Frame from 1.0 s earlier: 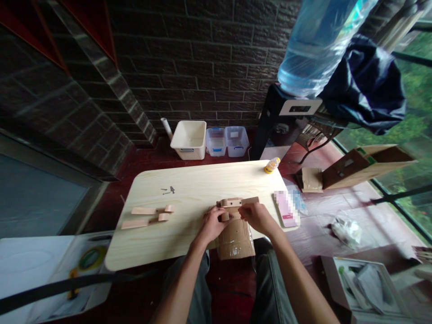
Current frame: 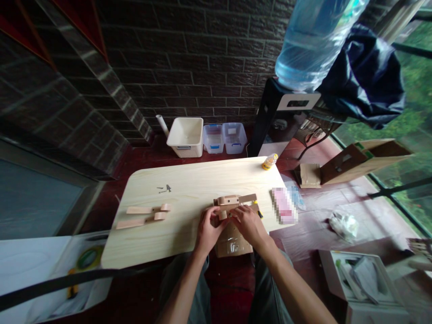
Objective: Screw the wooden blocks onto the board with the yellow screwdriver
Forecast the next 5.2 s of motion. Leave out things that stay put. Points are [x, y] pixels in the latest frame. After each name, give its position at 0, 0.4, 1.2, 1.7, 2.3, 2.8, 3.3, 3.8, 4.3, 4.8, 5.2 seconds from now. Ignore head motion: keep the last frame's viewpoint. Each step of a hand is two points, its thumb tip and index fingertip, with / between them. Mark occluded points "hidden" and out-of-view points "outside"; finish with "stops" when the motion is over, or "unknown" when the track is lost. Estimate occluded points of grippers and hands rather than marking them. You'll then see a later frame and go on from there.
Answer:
wooden block with long flat arm: [227, 214] [227, 214] [236, 213] [236, 213] [235, 212] [236, 212] [234, 213] [227, 213] [227, 213] [228, 214] [235, 213]
left hand: [226, 219]/[219, 210] [229, 235]/[231, 225] [230, 219]/[218, 210] [230, 219]/[226, 210] [231, 216]/[230, 215] stops
right hand: [233, 218]/[230, 217] [234, 217]/[228, 215] [252, 210]/[254, 204] [249, 208]/[250, 207] [248, 208]/[250, 206] [248, 209]/[250, 208] [242, 212]/[239, 210] [232, 213]/[227, 213] [233, 213]/[227, 213] [235, 212]/[229, 214] [265, 205]/[265, 205]

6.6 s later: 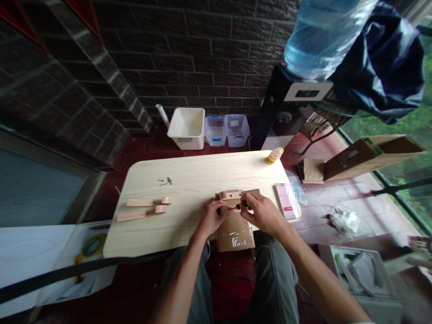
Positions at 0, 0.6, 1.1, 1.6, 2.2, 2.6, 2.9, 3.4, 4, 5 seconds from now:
yellow and black screwdriver: [242, 206] [236, 209] [235, 209] [235, 206] [234, 207] [236, 207] [235, 205] [233, 209] [239, 202] [239, 202]
wooden block with long flat arm: [232, 210] [227, 210] [227, 210] [226, 210] [226, 210] [226, 209] [226, 209] [225, 211] [232, 210] [234, 234]
brown taped cardboard-covered board: [235, 230] [235, 230] [235, 230] [235, 230] [235, 230] [235, 230] [235, 230] [235, 230] [235, 230] [234, 264]
left hand: [231, 210]/[233, 208] [229, 211]/[231, 211] [232, 212]/[231, 209] [231, 212]/[230, 209] [231, 213]/[230, 208] [231, 213]/[231, 209] [232, 213]/[231, 210] [232, 216]/[231, 211] [233, 216]/[231, 212] [231, 239]/[228, 233]
right hand: [244, 207]/[242, 207] [237, 211]/[235, 210] [232, 209]/[236, 205] [231, 210]/[235, 204] [231, 209]/[236, 203] [231, 212]/[234, 203] [231, 210]/[237, 203] [232, 217]/[232, 208] [263, 221]/[264, 214] [253, 269]/[247, 247]

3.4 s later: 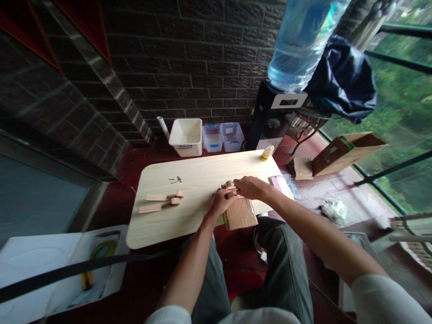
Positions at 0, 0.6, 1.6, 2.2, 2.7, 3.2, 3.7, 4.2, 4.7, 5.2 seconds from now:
yellow and black screwdriver: [238, 191] [242, 187] [242, 187] [242, 211] [240, 208] stops
wooden block with long flat arm: [231, 194] [237, 194] [240, 211] [231, 213] stops
brown taped cardboard-covered board: [240, 212] [240, 212] [242, 233] stops
left hand: [237, 197]/[236, 194] [238, 198]/[236, 195] [239, 214]/[235, 211] [236, 214]/[236, 213] [237, 215]/[235, 211] [237, 216]/[236, 212] [237, 216]/[235, 210] [237, 215]/[235, 210] [238, 215]/[236, 213] [239, 215]/[237, 214]
right hand: [239, 192]/[238, 187] [262, 189]/[262, 189] [258, 232]/[251, 222] [243, 221]/[237, 208] [241, 211]/[242, 208] stops

